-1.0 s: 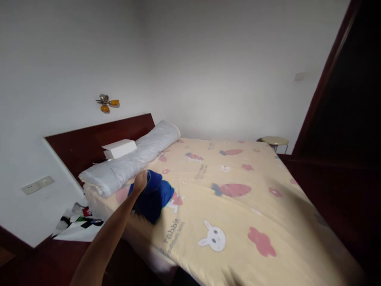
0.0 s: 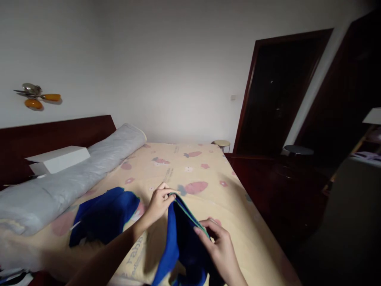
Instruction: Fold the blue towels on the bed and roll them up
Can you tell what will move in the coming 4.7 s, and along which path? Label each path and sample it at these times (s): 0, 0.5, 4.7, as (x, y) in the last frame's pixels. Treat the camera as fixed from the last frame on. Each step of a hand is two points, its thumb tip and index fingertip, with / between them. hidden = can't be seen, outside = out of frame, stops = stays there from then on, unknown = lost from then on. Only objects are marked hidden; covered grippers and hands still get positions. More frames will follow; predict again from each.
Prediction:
blue towel with green trim: (186, 242) (188, 222) (194, 240)
left hand: (174, 196)/(178, 196) (169, 189)/(172, 186) (139, 256)/(132, 265)
right hand: (194, 227)/(196, 232) (192, 221)/(191, 227) (267, 281)/(264, 279)

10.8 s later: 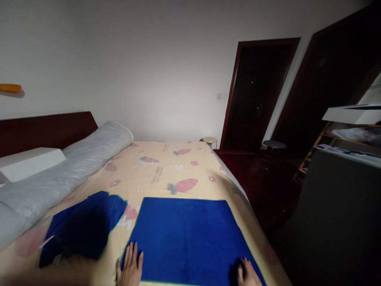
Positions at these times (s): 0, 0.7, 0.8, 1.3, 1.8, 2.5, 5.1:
blue towel with green trim: (187, 236) (187, 236) (187, 236) (187, 236) (187, 236) (187, 236) (177, 190)
left hand: (139, 259)/(137, 245) (142, 243)/(139, 230) (155, 240)/(152, 227) (144, 236)/(141, 225) (181, 228)/(183, 217) (182, 218)/(184, 206) unknown
right hand: (239, 266)/(238, 258) (230, 248)/(231, 237) (214, 244)/(213, 231) (234, 243)/(235, 232) (189, 229)/(186, 219) (188, 222)/(184, 210) (225, 161)/(224, 167)

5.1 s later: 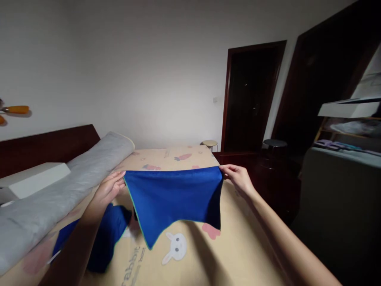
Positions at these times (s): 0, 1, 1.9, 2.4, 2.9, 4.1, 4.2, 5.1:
blue towel with green trim: (177, 197) (177, 195) (181, 184) (185, 236) (186, 251) stops
right hand: (220, 166)/(220, 171) (230, 159)/(231, 161) (219, 175)/(222, 176) (235, 262)/(230, 264) outside/(234, 284) (188, 269)/(186, 252) (188, 269)/(187, 253) (189, 271)/(189, 255)

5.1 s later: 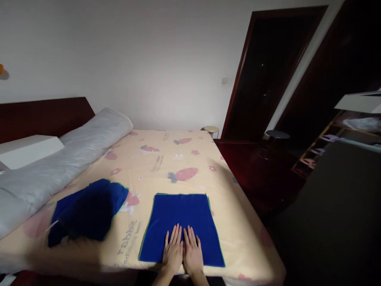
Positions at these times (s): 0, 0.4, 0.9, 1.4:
left hand: (181, 242)/(183, 229) (157, 249)/(159, 234) (180, 246)/(182, 231) (163, 247)/(163, 231)
right hand: (182, 243)/(183, 230) (206, 248)/(210, 237) (185, 247)/(185, 233) (202, 249)/(205, 236)

